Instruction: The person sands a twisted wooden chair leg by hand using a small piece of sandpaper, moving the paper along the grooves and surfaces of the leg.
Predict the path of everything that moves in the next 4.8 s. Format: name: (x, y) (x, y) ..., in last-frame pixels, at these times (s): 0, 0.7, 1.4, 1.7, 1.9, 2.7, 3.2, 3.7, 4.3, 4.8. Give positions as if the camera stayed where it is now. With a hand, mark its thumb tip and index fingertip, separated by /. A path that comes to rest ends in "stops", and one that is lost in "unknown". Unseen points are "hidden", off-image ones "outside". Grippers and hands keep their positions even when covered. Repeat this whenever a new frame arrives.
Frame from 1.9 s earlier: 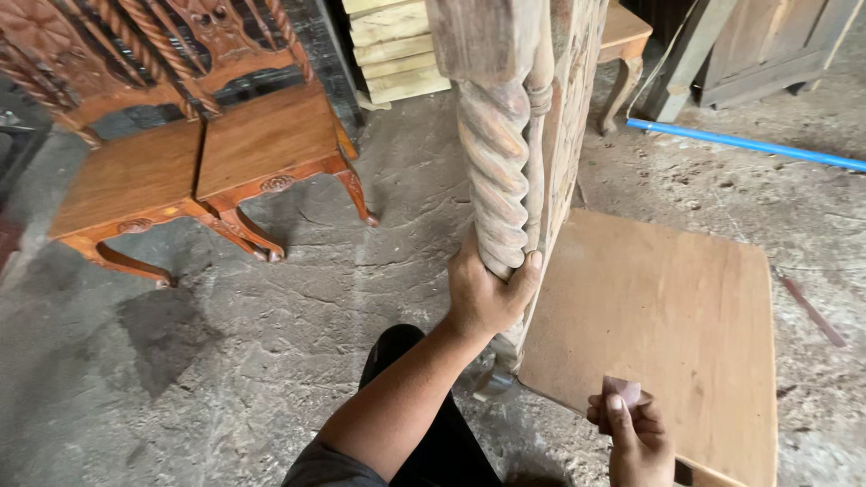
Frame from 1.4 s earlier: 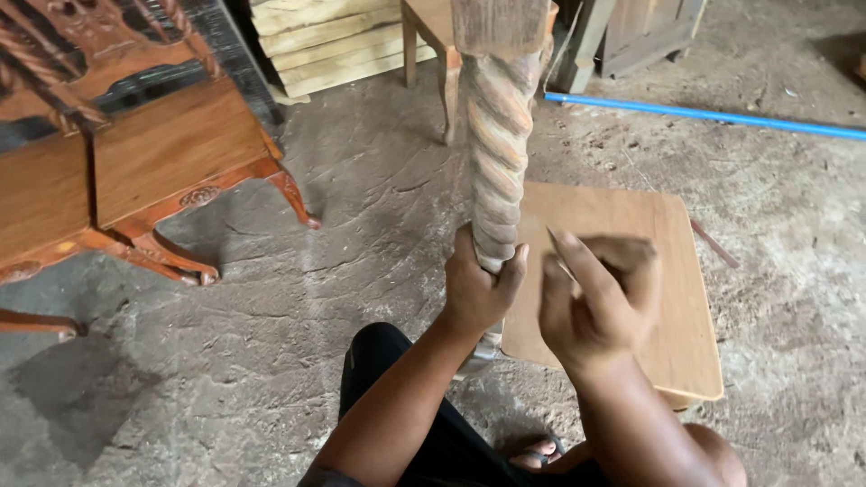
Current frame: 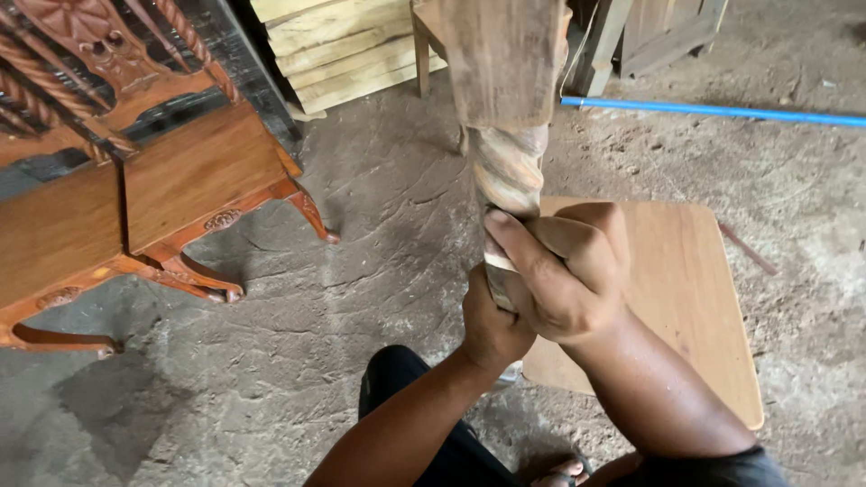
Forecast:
small piece of sandpaper: (498, 257) (522, 266) (507, 253) (568, 252) (539, 295) (522, 292) (503, 280) (502, 249) (588, 285) (561, 359)
left hand: (541, 289)/(507, 264) (544, 291)/(508, 260) (548, 289)/(512, 260) (541, 280)/(509, 258) (552, 284)/(512, 257) (554, 287)/(530, 260) (564, 277)/(539, 246) (556, 274)/(536, 263) (560, 284)/(532, 255) (530, 398)/(549, 340)
right hand: (505, 250)/(513, 230) (501, 245)/(501, 230) (523, 240)/(520, 227) (553, 250)/(562, 231) (539, 275)/(546, 267) (533, 283)/(529, 264) (521, 264)/(509, 243) (521, 242)/(517, 222) (593, 287)/(586, 272) (581, 360)/(566, 339)

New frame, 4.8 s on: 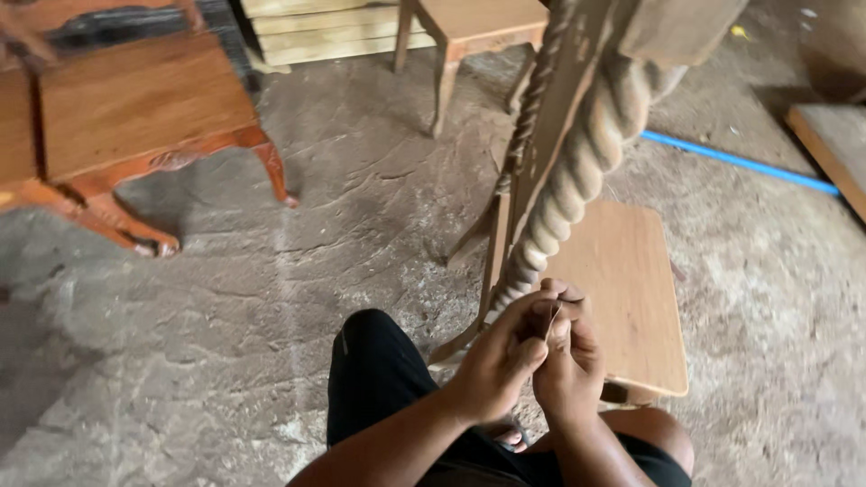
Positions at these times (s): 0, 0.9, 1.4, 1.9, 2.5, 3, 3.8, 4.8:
small piece of sandpaper: (552, 319) (497, 138) (510, 92) (506, 173) (501, 172) (513, 131) (496, 162) (478, 116)
left hand: (537, 344)/(552, 297) (531, 125)/(508, 141) (533, 101)/(525, 114) (525, 149)/(519, 163) (472, 162)/(473, 177) (488, 148)/(502, 160) (510, 146)/(508, 158) (503, 117)/(502, 131)
right hand: (563, 326)/(547, 309) (476, 231)/(529, 195) (501, 214)/(517, 192) (491, 218)/(507, 196) (480, 259)/(511, 220) (465, 284)/(493, 241) (476, 252)/(491, 219) (483, 256)/(504, 217)

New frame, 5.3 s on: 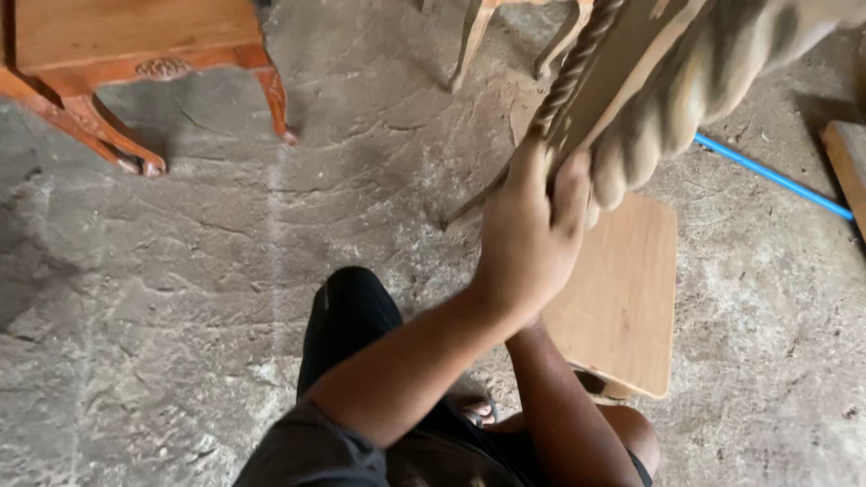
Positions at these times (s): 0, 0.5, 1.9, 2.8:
small piece of sandpaper: (552, 169) (552, 179) (587, 148) (548, 155)
left hand: (584, 144)/(576, 140) (576, 161)/(561, 179) (611, 136)/(595, 148) (565, 141)/(572, 160)
right hand: (516, 230)/(542, 200) (497, 255)/(513, 225) (520, 237)/(523, 227) (520, 234)/(526, 221)

